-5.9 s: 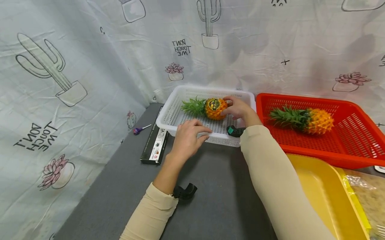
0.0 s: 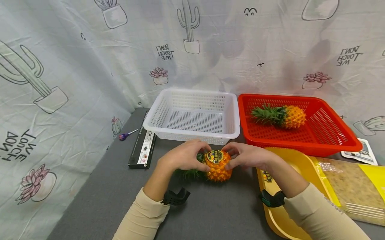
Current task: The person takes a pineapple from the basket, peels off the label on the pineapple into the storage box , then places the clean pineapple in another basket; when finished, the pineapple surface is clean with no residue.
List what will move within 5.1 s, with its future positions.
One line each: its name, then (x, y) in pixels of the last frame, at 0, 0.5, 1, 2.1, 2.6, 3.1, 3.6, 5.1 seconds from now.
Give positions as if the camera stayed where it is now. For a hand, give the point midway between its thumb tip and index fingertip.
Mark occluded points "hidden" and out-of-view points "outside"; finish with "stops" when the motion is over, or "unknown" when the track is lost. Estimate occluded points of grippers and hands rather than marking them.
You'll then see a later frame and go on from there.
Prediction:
round black and yellow label: (215, 157) (215, 158) (215, 158) (215, 159) (217, 152) (225, 154) (244, 154) (287, 165)
right hand: (221, 159) (215, 155) (215, 155) (216, 154) (218, 148) (228, 148) (246, 149) (288, 159)

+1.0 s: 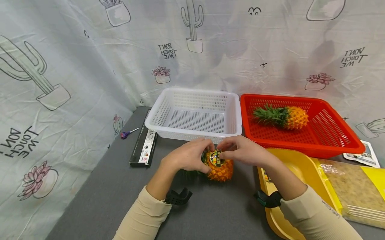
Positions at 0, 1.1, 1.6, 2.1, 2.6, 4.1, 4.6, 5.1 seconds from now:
round black and yellow label: (217, 158) (217, 158) (220, 151) (228, 153) (246, 154) (289, 166) (288, 177) (288, 178)
right hand: (216, 155) (218, 153) (220, 148) (230, 148) (248, 149) (290, 160) (289, 173) (289, 170)

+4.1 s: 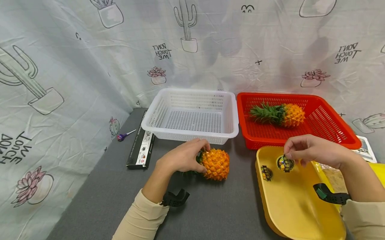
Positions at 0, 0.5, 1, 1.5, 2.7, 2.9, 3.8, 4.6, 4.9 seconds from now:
round black and yellow label: (286, 163) (286, 175) stops
left hand: (206, 163) (206, 163) (206, 163) (206, 163) (207, 162) (207, 163) (206, 163) (204, 146) (197, 138)
right hand: (287, 158) (287, 170) (287, 168) (283, 168) (241, 158) (233, 158) (215, 161) (210, 164) (211, 164)

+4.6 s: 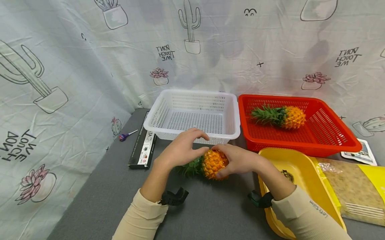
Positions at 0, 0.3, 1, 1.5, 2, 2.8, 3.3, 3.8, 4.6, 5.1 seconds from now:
small pineapple with green crown: (209, 165) (209, 165) (224, 164) (248, 148) (260, 134) (285, 118) (296, 119) (292, 124) (293, 132) (293, 132)
left hand: (206, 146) (199, 139) (191, 137) (190, 136) (191, 136) stops
right hand: (212, 164) (213, 165) (230, 161) (258, 144) (272, 131) (296, 114) (308, 118) (302, 125) (303, 132) unknown

